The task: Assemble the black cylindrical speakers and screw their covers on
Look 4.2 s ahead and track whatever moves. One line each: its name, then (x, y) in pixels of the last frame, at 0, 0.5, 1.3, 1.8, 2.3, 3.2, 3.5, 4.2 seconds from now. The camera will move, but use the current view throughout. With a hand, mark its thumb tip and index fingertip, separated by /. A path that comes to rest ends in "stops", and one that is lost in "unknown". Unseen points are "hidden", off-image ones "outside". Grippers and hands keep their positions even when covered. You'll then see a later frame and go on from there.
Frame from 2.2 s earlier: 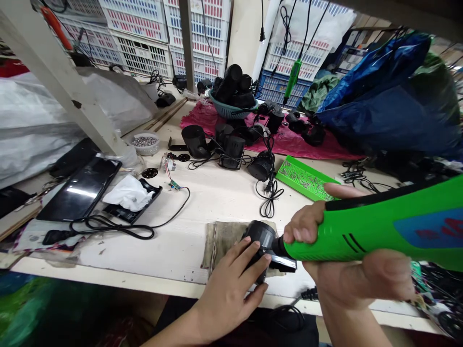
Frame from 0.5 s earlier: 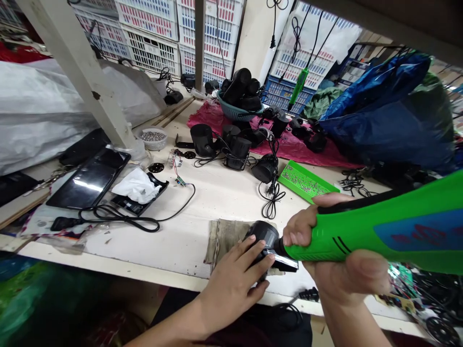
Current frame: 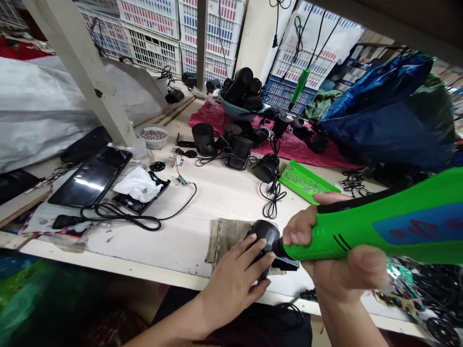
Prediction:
green electric screwdriver: (370, 227) (388, 247) (421, 253) (418, 253) (431, 263) (390, 206) (362, 194) (362, 194)
black cylindrical speaker: (264, 244) (264, 244) (266, 247) (269, 249) (269, 249) (257, 248) (253, 246) (245, 245)
left hand: (266, 281)/(274, 257) (264, 280)/(275, 257) (272, 256)/(274, 247) (270, 253)/(274, 254) (267, 254)/(272, 257) (261, 274)/(267, 253) (258, 271)/(265, 251) (252, 270)/(240, 244)
right hand: (386, 259)/(324, 200) (444, 278)/(365, 210) outside/(414, 213) outside/(400, 215) unknown

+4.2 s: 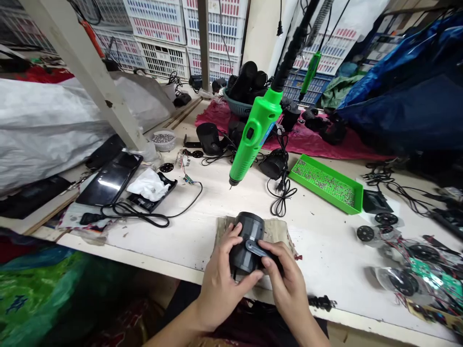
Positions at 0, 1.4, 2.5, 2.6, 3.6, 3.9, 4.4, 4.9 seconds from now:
green electric screwdriver: (255, 135) (389, 232) (351, 181) (350, 179) (303, 172) (325, 183) (368, 209) (385, 208)
left hand: (255, 269)/(242, 241) (253, 267)/(257, 249) (258, 270)/(259, 250) (257, 269)/(259, 251) (252, 266)/(258, 251) (253, 268)/(256, 251) (250, 267)/(253, 250) (237, 226)/(252, 221)

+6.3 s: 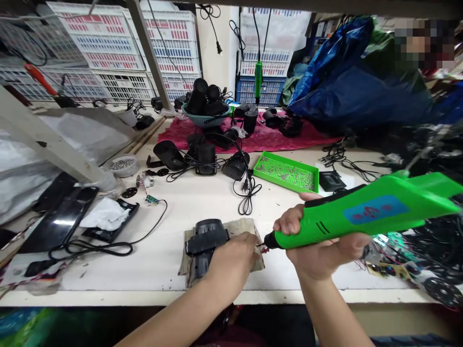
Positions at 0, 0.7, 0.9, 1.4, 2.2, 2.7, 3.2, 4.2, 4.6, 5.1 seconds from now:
green electric screwdriver: (354, 214) (385, 229) (384, 229) (385, 232) (346, 241) (311, 237) (360, 243) (342, 237) (342, 237) (333, 235)
black cylindrical speaker: (206, 247) (206, 247) (206, 247) (206, 247) (179, 251) (180, 249) (230, 247) stops
left hand: (251, 253)/(258, 245) (256, 251)/(259, 250) (255, 251)/(256, 250) (251, 249)/(257, 248) (171, 240)/(184, 219) (170, 248)/(165, 241) (225, 249)/(229, 239) (228, 246)/(237, 251) (226, 248)/(236, 220) (229, 246)/(231, 220)
right hand: (377, 237)/(306, 197) outside/(333, 200) (461, 277)/(330, 199) (455, 277)/(327, 201) (416, 283)/(315, 212) (377, 274)/(293, 212) (442, 299)/(325, 208) (345, 272)/(294, 210) (335, 269)/(295, 211) (323, 267)/(290, 211)

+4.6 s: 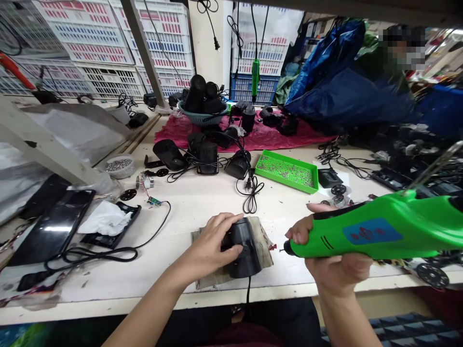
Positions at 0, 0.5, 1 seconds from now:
green electric screwdriver: (369, 231) (360, 230) (355, 229)
right hand: (368, 262)/(314, 207) (356, 261)/(309, 208) (355, 260)/(306, 207)

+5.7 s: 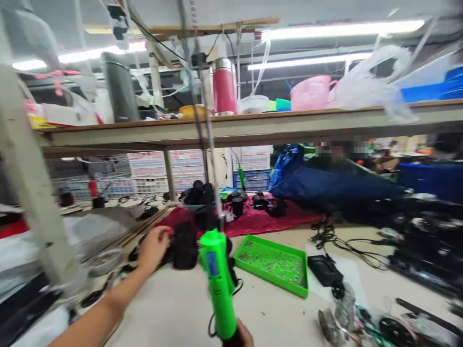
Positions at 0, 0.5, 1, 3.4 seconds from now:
green electric screwdriver: hidden (175, 255) (231, 271) (207, 300)

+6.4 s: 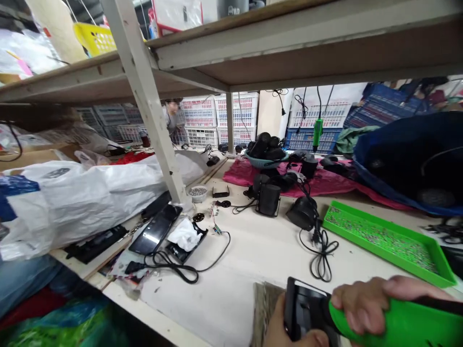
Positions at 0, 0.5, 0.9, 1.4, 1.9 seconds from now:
black cylindrical speaker: hidden (314, 325) (307, 318) (311, 324) (304, 323)

